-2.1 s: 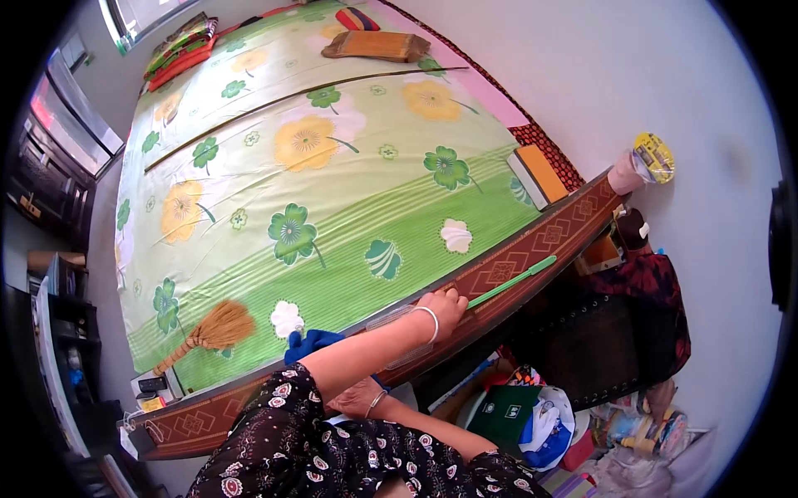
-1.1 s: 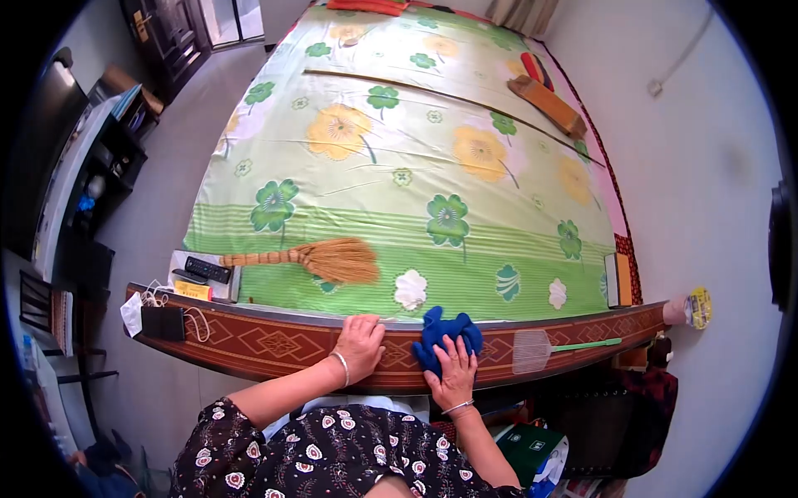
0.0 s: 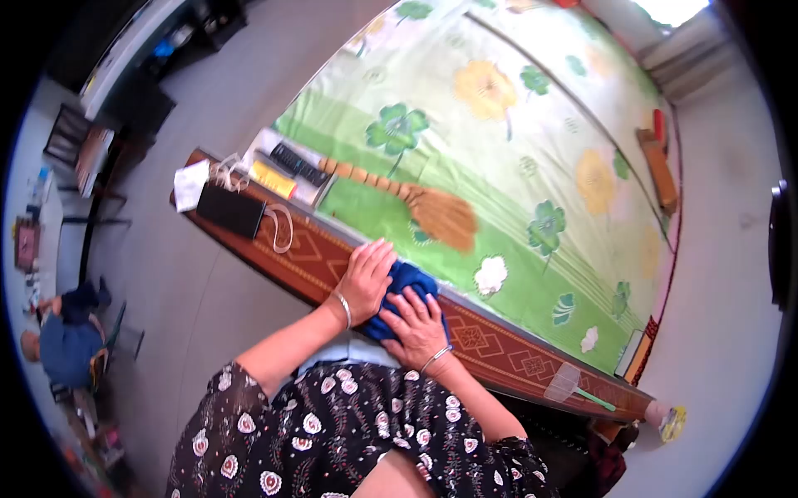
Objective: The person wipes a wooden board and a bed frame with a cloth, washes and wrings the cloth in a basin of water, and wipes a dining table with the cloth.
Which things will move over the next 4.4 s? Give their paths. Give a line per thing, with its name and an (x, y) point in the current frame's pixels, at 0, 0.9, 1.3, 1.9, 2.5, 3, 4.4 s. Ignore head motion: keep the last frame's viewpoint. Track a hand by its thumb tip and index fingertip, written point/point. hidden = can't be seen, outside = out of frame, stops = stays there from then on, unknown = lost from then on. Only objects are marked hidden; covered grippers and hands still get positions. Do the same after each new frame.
blue cloth: (405, 299) (391, 282) (361, 270) (221, 276) (139, 185) (128, 128) outside
left hand: (388, 281)/(393, 254) (283, 271)/(288, 245) (251, 237)/(251, 209) (125, 228)/(121, 211) (96, 195)/(93, 183) (102, 156)/(101, 148) outside
right hand: (385, 343)/(382, 310) (372, 324)/(376, 293) (343, 311)/(339, 279) (202, 260)/(210, 257) (119, 164)/(130, 164) (110, 119)/(121, 114) outside

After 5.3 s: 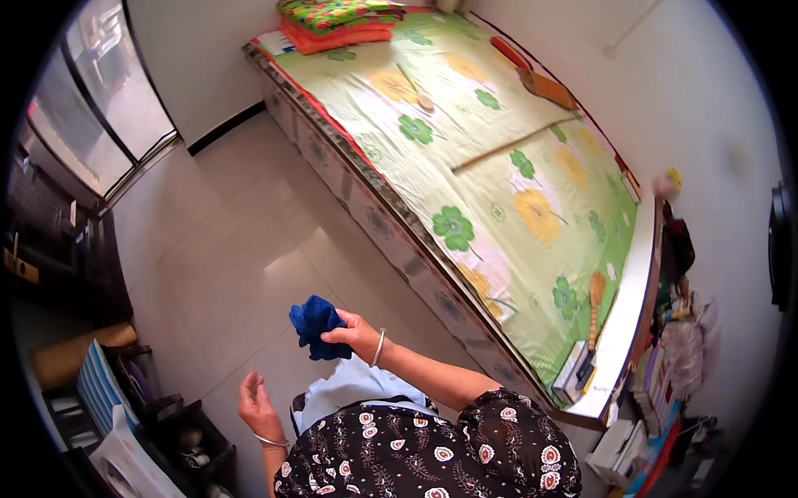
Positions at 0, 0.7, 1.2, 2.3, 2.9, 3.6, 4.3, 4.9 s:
blue cloth: (319, 327) (160, 248) (133, 161) (109, 107) (98, 96) (95, 76) (136, 19) (162, 9)
striped mesh door curtain: (94, 100) (94, 100) (94, 100) (94, 100) (94, 100) (89, 36) (105, 12) hidden
left hand: (260, 386)/(254, 372) (117, 274)/(114, 266) (102, 203)/(103, 201) (81, 122)/(82, 121) (79, 82)/(75, 81) (91, 53)/(91, 52) (113, 22)/(117, 17) (138, 27)/(141, 26)
right hand: (323, 336)/(309, 319) (149, 242)/(149, 232) (123, 150)/(124, 150) (103, 100)/(105, 100) (94, 90)/(96, 90) (93, 68)/(93, 68) (132, 18)/(135, 17) (162, 5)/(166, 6)

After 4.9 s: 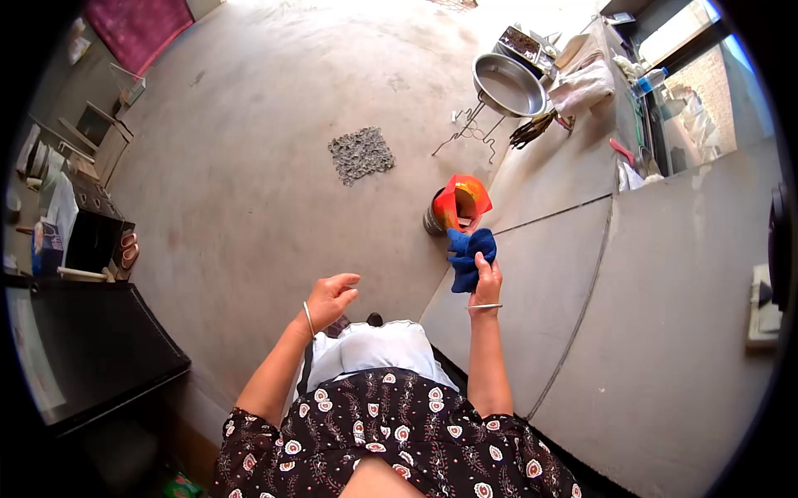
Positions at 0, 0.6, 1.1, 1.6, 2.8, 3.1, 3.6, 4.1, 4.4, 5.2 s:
blue cloth: (470, 256) (475, 161) (513, 92) (500, 72) (497, 72) (502, 92) (496, 73) (492, 94) (493, 72) (492, 77)
left hand: (355, 291)/(358, 279) (339, 166)/(345, 162) (415, 113)/(419, 113) (457, 71)/(458, 73) (500, 71)/(502, 73) (494, 77)/(487, 84) (491, 76)/(493, 78) (490, 79)/(480, 89) (492, 73)/(494, 76) (493, 74)/(494, 81)
right hand: (480, 252)/(475, 240) (499, 163)/(501, 159) (523, 97)/(527, 88) (525, 90)/(537, 89) (499, 69)/(501, 75) (511, 97)/(524, 97) (495, 61)/(498, 66) (495, 100)/(503, 100) (488, 61)/(493, 63) (491, 68)/(492, 72)

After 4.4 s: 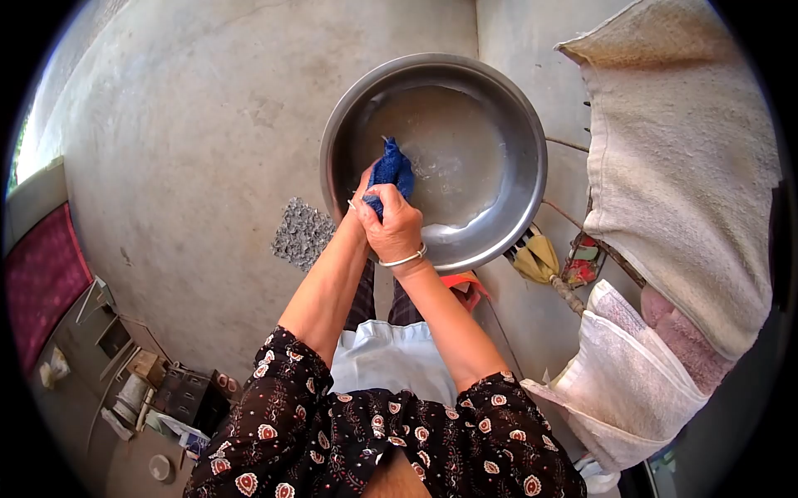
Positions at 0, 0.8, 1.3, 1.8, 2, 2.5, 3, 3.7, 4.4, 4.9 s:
blue cloth: (390, 176) (396, 181) (432, 157) (397, 156) (418, 168) (391, 171) (434, 148) (426, 159) (409, 166) (408, 165)
left hand: (390, 162)/(397, 167) (392, 146)/(406, 157) (384, 163)/(385, 162) (395, 150)/(401, 150) (407, 158)/(414, 150) (386, 133)/(403, 144) (389, 161)/(390, 157) (409, 160)/(412, 151) (408, 150)/(418, 149) (391, 142)/(400, 140)
right hand: (359, 201)/(373, 194) (378, 202)/(387, 202) (461, 132)/(487, 120) (377, 161)/(400, 156) (428, 125)/(443, 135) (376, 190)/(389, 180) (468, 131)/(485, 120) (444, 125)/(455, 126) (408, 134)/(425, 140) (398, 183)/(410, 170)

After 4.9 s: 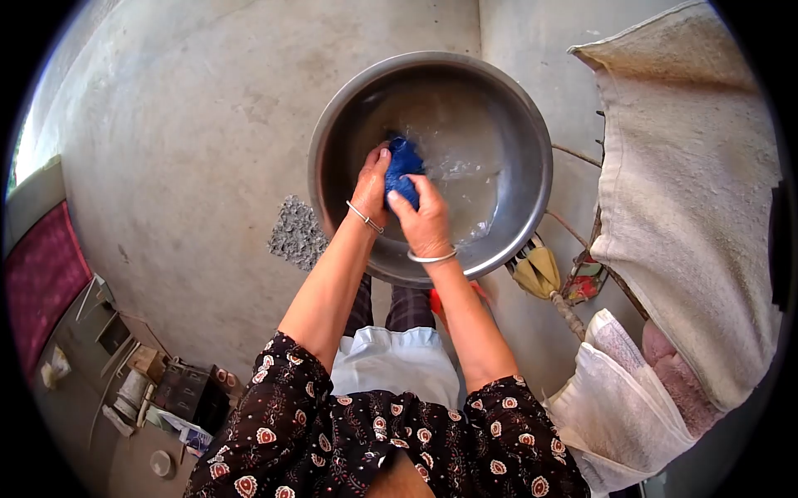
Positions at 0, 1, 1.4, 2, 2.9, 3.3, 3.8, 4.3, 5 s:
blue cloth: (403, 172) (408, 232) (420, 273) (473, 311) (469, 283) (470, 323) (459, 242) (510, 444) (484, 282)
left hand: (385, 148)/(396, 144) (375, 165)/(424, 182) (392, 196)/(436, 218) (467, 299)/(502, 289) (478, 324)/(472, 291) (490, 351)/(487, 320) (472, 276)/(447, 253) (471, 448)/(524, 439) (496, 289)/(476, 263)
right hand: (392, 193)/(405, 179) (388, 282)/(393, 275) (430, 272)/(458, 252) (552, 255)/(481, 194) (535, 221)/(492, 163) (503, 227)/(472, 222) (478, 152)/(463, 172) (654, 397)/(629, 347) (513, 188)/(492, 227)

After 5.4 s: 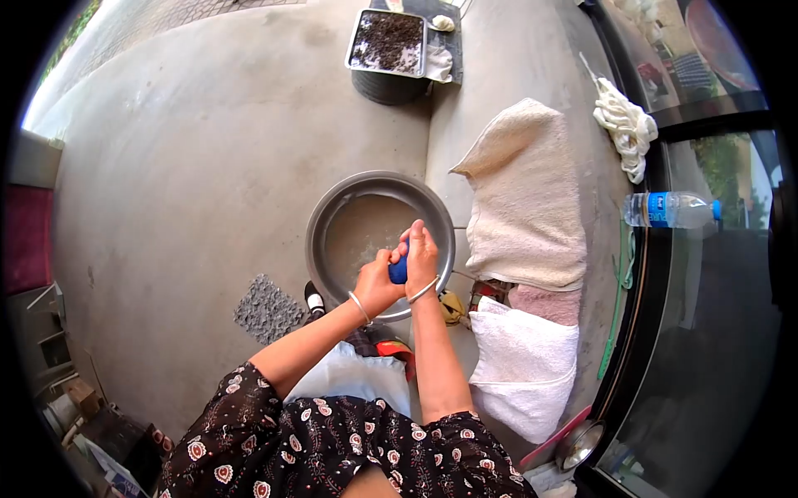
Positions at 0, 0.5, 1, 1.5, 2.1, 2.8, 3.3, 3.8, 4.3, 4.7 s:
blue cloth: (399, 269) (406, 287) (434, 367) (415, 393) (411, 324) (407, 271) (396, 284) (372, 315) (300, 364) (224, 442)
left hand: (413, 280)/(394, 261) (393, 290)/(416, 292) (411, 343)/(452, 364) (412, 408)/(439, 393) (421, 346)/(413, 336) (416, 275)/(403, 264) (396, 299)/(389, 290) (381, 342)/(375, 328) (324, 377)/(314, 362) (243, 437)/(236, 436)
right hand: (420, 220)/(406, 238) (468, 275)/(414, 229) (464, 384)/(432, 392) (454, 408)/(430, 396) (393, 286)/(400, 303) (421, 215)/(411, 243) (405, 233)/(396, 252) (361, 268)/(360, 291) (256, 333)/(270, 352) (186, 433)/(200, 441)

